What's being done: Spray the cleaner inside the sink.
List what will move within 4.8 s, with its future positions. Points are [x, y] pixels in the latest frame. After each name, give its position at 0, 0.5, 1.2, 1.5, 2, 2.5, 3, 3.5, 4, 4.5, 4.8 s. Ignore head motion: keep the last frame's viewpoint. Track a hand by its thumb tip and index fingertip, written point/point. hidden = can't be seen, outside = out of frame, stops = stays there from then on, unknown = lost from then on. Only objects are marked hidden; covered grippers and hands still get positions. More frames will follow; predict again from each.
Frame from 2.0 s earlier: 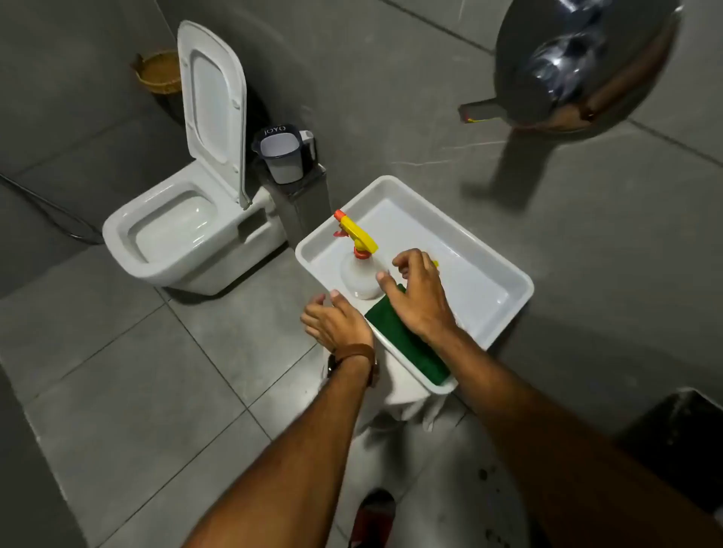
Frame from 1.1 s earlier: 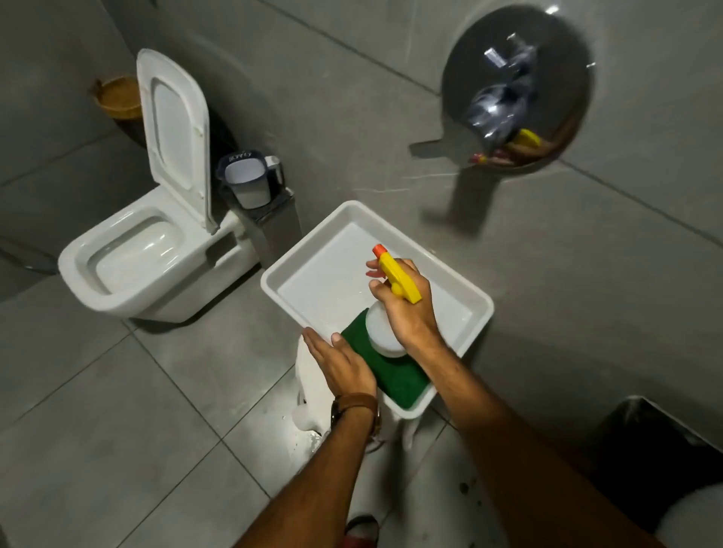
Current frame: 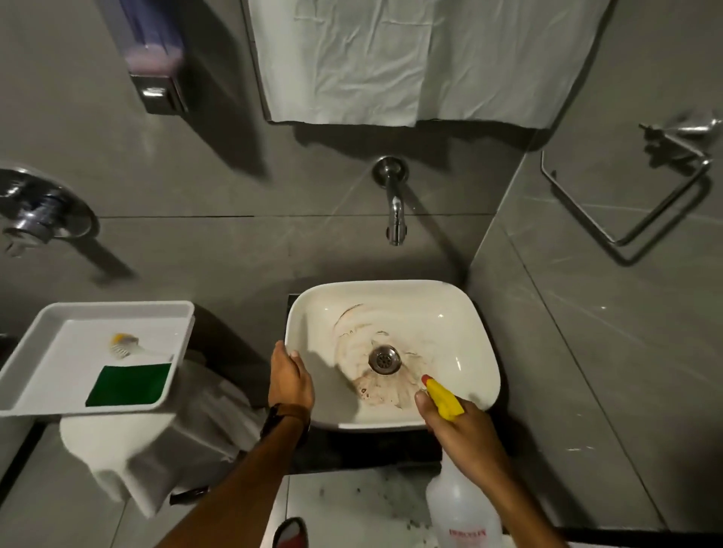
white spray bottle with yellow nozzle: [459, 480] [424, 420] [406, 362] [408, 362] [429, 433] [464, 476] [496, 469] [516, 491] [517, 457] [486, 424] [463, 418]
right hand: [421, 391]/[423, 368] [387, 343]/[388, 359] [385, 296]/[386, 318] [390, 298]/[389, 316] [386, 354]/[388, 373] [415, 391]/[422, 413] [448, 387]/[448, 384] [458, 402]/[457, 401] [480, 374]/[479, 374] [460, 347]/[460, 344] [438, 344]/[438, 347]

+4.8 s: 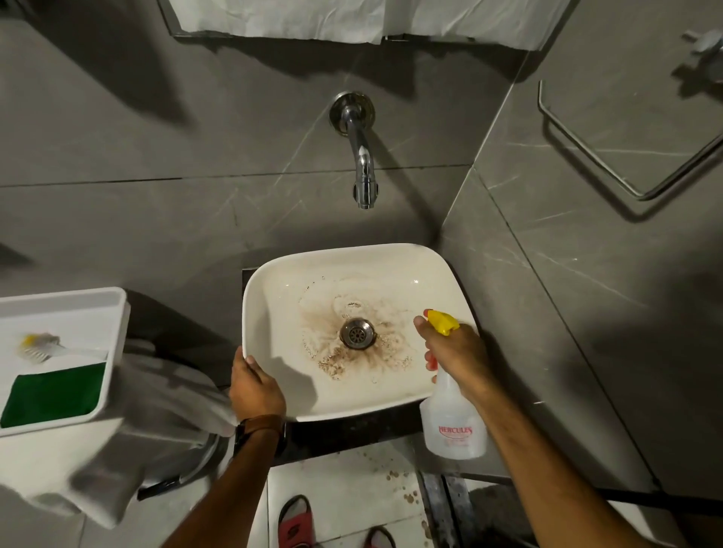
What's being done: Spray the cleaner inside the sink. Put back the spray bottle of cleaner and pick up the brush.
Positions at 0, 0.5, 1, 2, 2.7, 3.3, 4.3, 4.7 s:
white spray bottle with yellow nozzle: [451, 397] [424, 393] [386, 385] [417, 400] [461, 466] [519, 460] [242, 428] outside
left hand: [247, 355]/[245, 347] [247, 356]/[242, 348] [246, 354]/[244, 346] [247, 356]/[242, 348] [246, 356]/[245, 348] [247, 356]/[244, 349] [67, 393]/[68, 387] outside
right hand: [418, 318]/[418, 321] [391, 313]/[391, 324] [352, 305]/[354, 309] [366, 317]/[371, 332] [399, 376]/[401, 372] [464, 366]/[464, 359] [149, 363]/[146, 371] outside

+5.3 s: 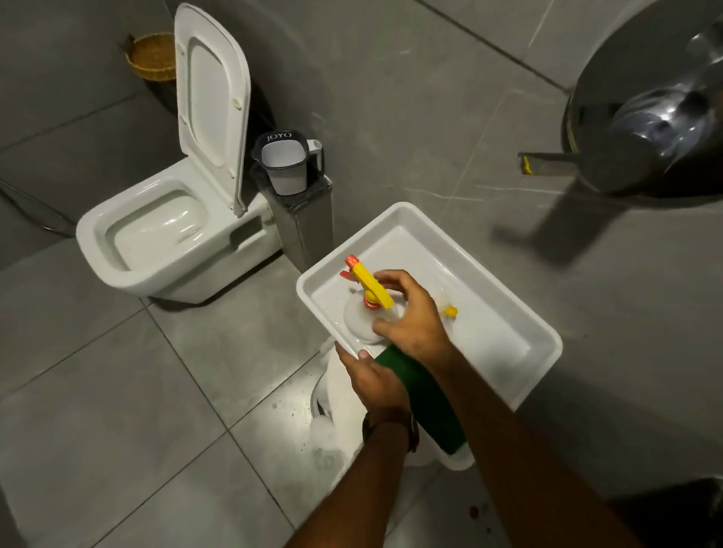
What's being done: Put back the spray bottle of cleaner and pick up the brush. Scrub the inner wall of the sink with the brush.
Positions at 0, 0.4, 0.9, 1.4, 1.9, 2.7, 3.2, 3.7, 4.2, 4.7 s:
white and yellow scrub brush: [448, 314] [447, 327] [544, 386] outside outside outside outside outside outside outside
left hand: [360, 353]/[336, 336] [362, 354]/[338, 342] [434, 404]/[405, 379] outside outside outside outside outside outside outside
right hand: [375, 325]/[374, 283] [457, 346]/[466, 354] [574, 429]/[572, 430] outside outside outside outside outside outside outside

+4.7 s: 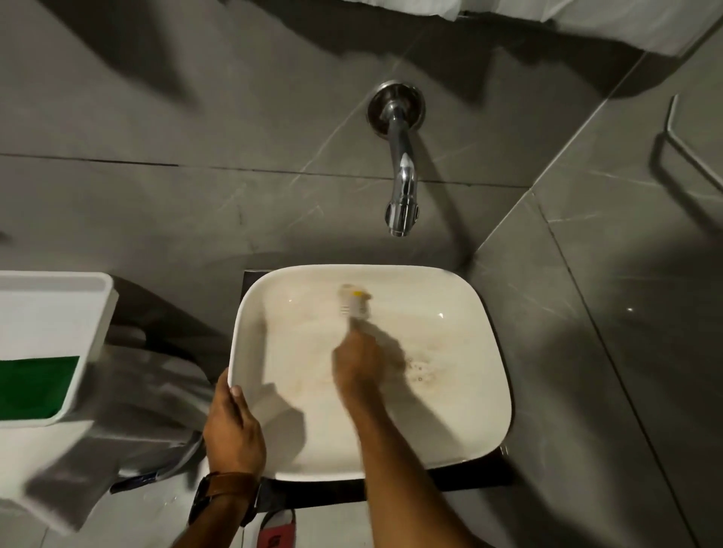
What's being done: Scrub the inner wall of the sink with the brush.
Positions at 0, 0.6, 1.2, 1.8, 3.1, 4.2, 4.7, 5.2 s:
white and yellow scrub brush: [356, 308] [440, 349] [311, 377] [417, 341] [417, 313] [445, 375] [414, 427] [347, 427]
right hand: [354, 341]/[354, 329] [433, 377]/[434, 374] [323, 406]/[321, 396] [414, 369]/[414, 368] [403, 340]/[411, 329] [447, 389]/[449, 386] [416, 432]/[432, 428] [366, 452]/[362, 441]

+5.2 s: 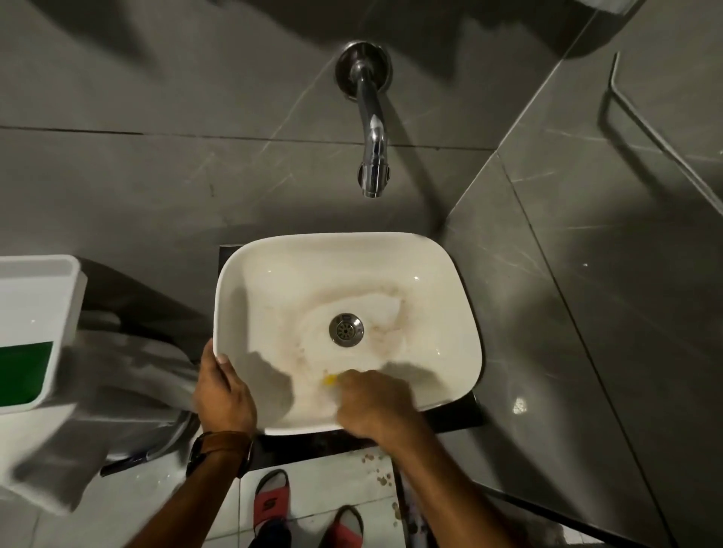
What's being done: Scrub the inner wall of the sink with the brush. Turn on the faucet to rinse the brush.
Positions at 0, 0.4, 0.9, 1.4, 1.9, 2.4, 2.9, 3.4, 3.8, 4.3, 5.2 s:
white and yellow scrub brush: [332, 384] [271, 355] [348, 370] [387, 287] [374, 277] [381, 254] [387, 272] [391, 305] [341, 242] [387, 283] [290, 336]
left hand: [218, 353]/[213, 339] [222, 353]/[217, 339] [227, 351]/[222, 337] [360, 172]/[360, 164] [354, 169]/[354, 162] [401, 169]/[368, 154] [386, 175]/[377, 172] [388, 178]/[378, 176] [386, 177]/[381, 173] [388, 181]/[381, 175] [393, 181]/[384, 175]
right hand: [351, 404]/[347, 395] [288, 383]/[290, 379] [360, 390]/[357, 385] [392, 309]/[390, 323] [385, 294]/[377, 302] [390, 269]/[384, 270] [399, 282]/[393, 297] [371, 321]/[373, 330] [349, 245]/[345, 264] [406, 287]/[402, 303] [315, 386]/[320, 377]

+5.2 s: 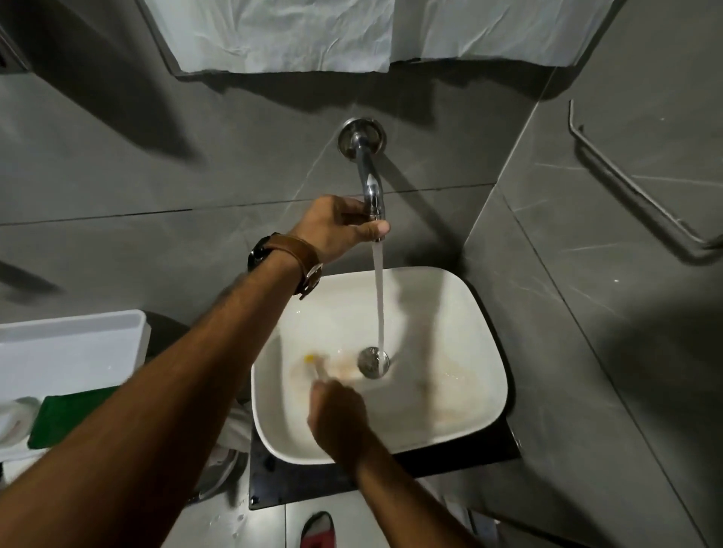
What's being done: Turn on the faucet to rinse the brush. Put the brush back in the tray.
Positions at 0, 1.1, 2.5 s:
white and yellow scrub brush: [316, 371] [401, 310] [100, 383]
left hand: [390, 228]/[384, 223] [400, 225]/[367, 220] outside
right hand: [341, 417]/[346, 408] [418, 319]/[411, 318] [121, 389]/[118, 382]

